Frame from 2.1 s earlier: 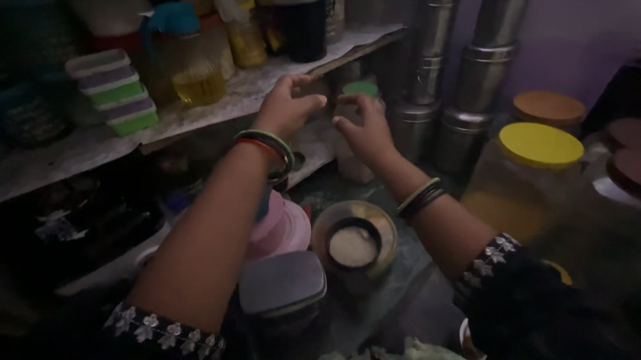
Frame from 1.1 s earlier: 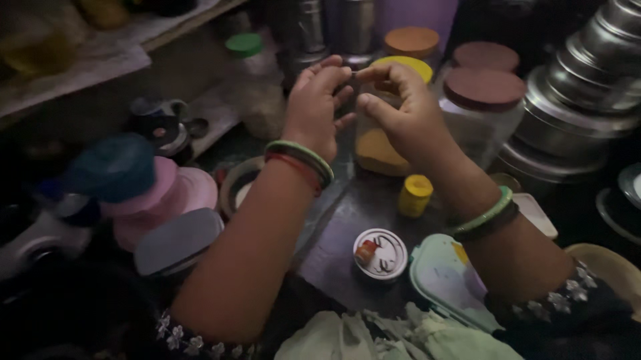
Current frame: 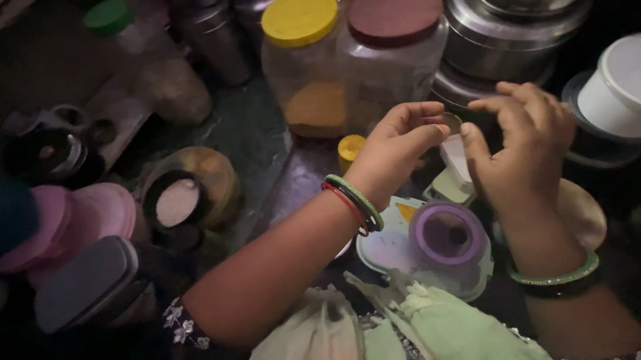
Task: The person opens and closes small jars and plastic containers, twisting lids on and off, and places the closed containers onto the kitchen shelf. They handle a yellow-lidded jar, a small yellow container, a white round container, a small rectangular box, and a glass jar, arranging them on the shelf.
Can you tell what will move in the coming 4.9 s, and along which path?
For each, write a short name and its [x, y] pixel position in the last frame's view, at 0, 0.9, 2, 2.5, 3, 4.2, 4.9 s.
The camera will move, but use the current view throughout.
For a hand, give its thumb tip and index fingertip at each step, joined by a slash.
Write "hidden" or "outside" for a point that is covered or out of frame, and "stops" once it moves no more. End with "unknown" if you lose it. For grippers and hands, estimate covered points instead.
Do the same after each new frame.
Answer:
small white round container: [615, 88] outside [486, 135] [474, 132] [462, 131] [319, 200] [129, 225]
black round container with clear lid: [583, 112] [583, 112] [583, 112] [623, 107] [596, 92] [357, 116] [205, 113]
left hand: [441, 126]/[440, 109] [490, 133]/[491, 118] [456, 142]/[444, 125] [446, 137]/[434, 123] [438, 123]/[429, 113] [280, 120]/[339, 135] [103, 143]/[174, 131]
right hand: [464, 131]/[476, 114] [610, 140]/[636, 123] [551, 150]/[621, 113] [586, 142]/[633, 130] [579, 157]/outside [352, 215]/[430, 84] [205, 211]/[223, 60]

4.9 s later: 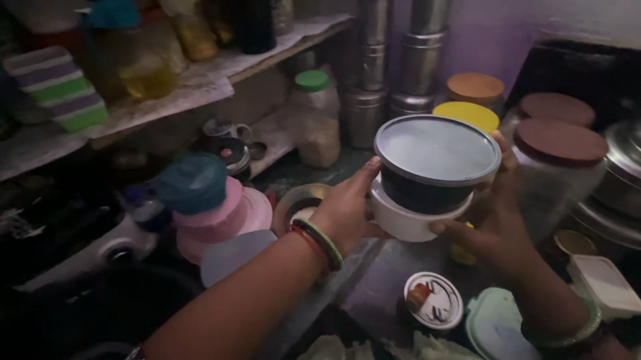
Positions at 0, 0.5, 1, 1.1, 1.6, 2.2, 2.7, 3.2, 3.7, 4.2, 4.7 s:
small white round container: [417, 217] [326, 170] [257, 131] [249, 127] [242, 97] [235, 7] outside [219, 6] [223, 52] [245, 26] outside
black round container with clear lid: [435, 162] [331, 114] [253, 76] [242, 72] [231, 47] outside outside outside [192, 21] [194, 12] [202, 20]
left hand: [372, 160]/[393, 167] [283, 131]/[314, 137] [218, 102]/[250, 103] [215, 99]/[249, 98] [207, 83]/[224, 88] [218, 37]/[201, 32] [223, 53]/[205, 36] [202, 43]/[184, 32] [207, 46]/[168, 20] [190, 40]/[181, 41] [187, 41]/[185, 43]
right hand: [434, 228]/[491, 136] [356, 170]/[373, 113] [264, 137]/[306, 64] [247, 130]/[291, 50] [245, 100]/[269, 40] [242, 8]/outside outside [217, 5]/outside [217, 66]/[230, 8] [242, 44]/[269, 4] outside

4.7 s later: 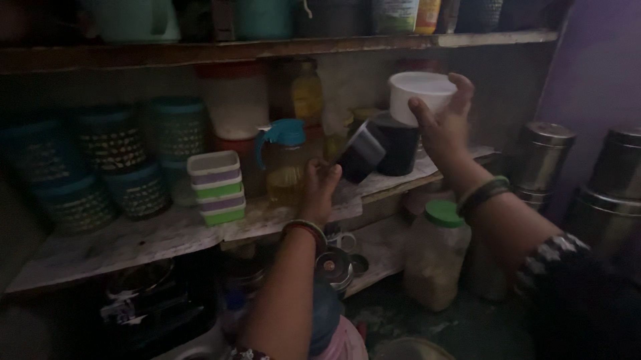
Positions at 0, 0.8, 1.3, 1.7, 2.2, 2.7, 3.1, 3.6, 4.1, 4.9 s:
small white round container: [421, 97] [392, 104] stops
black round container with clear lid: [361, 153] [363, 156] [380, 142] [399, 77] [396, 76] [398, 70] stops
left hand: [335, 165]/[328, 161] [334, 164]/[330, 162] [327, 161]/[327, 156] [329, 162]/[330, 160] [333, 160]/[335, 158] [337, 162]/[336, 161] [345, 172]/[342, 169] [372, 189]/[367, 175] [445, 206]/[448, 204] outside
right hand: [413, 101]/[453, 80] [388, 143]/[394, 110] [400, 160]/[405, 111] [411, 104]/[415, 87] [408, 115]/[407, 79] [402, 128]/[407, 92] [405, 185]/[411, 149] [412, 215]/[424, 172] [486, 273]/[516, 213] outside

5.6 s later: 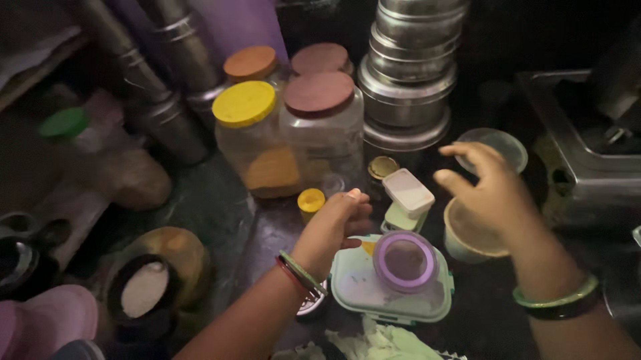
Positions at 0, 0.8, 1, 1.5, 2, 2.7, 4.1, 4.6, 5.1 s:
white tub with tan lid: [473, 230] [471, 228] [473, 229] [472, 227] [479, 205] [372, 193] outside outside outside
left hand: [350, 195]/[365, 198] [382, 211]/[386, 215] [383, 215]/[387, 214] [386, 219]/[390, 213] [431, 259]/[403, 175] [380, 244]/[343, 187] [45, 354]/[10, 287] outside outside
right hand: [438, 175]/[444, 148] [480, 204]/[489, 194] [481, 210]/[486, 202] [492, 203]/[492, 200] [510, 172]/[498, 170] [437, 162]/[424, 151] [124, 291]/[129, 228] outside outside

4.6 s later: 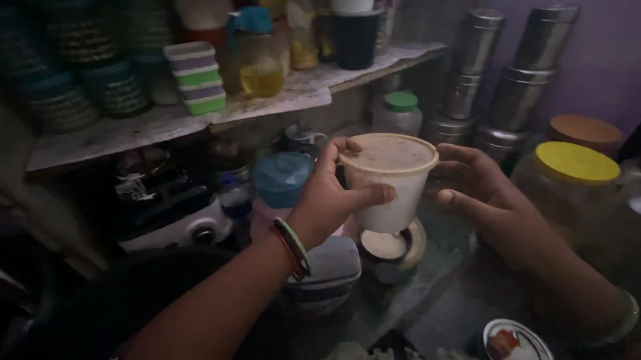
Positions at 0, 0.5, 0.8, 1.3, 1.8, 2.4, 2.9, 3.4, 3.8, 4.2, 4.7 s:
white tub with tan lid: [388, 178] [340, 141] [319, 127] [322, 82] [325, 46] [321, 52] stops
left hand: [391, 192]/[361, 146] [340, 145]/[310, 110] [319, 118]/[289, 98] [325, 78]/[281, 45] [326, 65]/[296, 32] [319, 101]/[308, 57] [325, 114]/[318, 64] [330, 112]/[321, 63] [326, 117]/[322, 66] [324, 118]/[323, 68] [322, 118]/[320, 78]
right hand: [443, 194]/[436, 151] [378, 157]/[379, 113] [338, 149]/[352, 92] [324, 113]/[355, 59] [321, 70]/[352, 26] [328, 69]/[343, 60] [327, 76]/[333, 71] [336, 98]/[333, 73] [339, 101]/[334, 75] [340, 105]/[334, 77] [339, 121]/[335, 82]

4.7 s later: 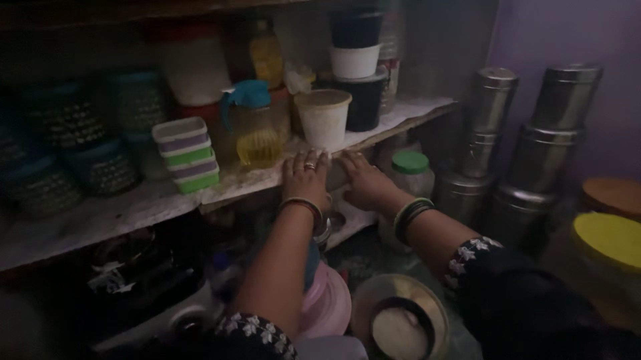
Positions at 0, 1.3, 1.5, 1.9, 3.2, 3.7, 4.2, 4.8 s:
left hand: [327, 194]/[323, 151] [444, 257]/[417, 196] [483, 282]/[449, 217] [560, 331]/[515, 255] outside outside outside outside
right hand: [346, 196]/[340, 155] [444, 261]/[438, 216] [483, 286]/[475, 235] [566, 344]/[554, 288] outside outside outside outside

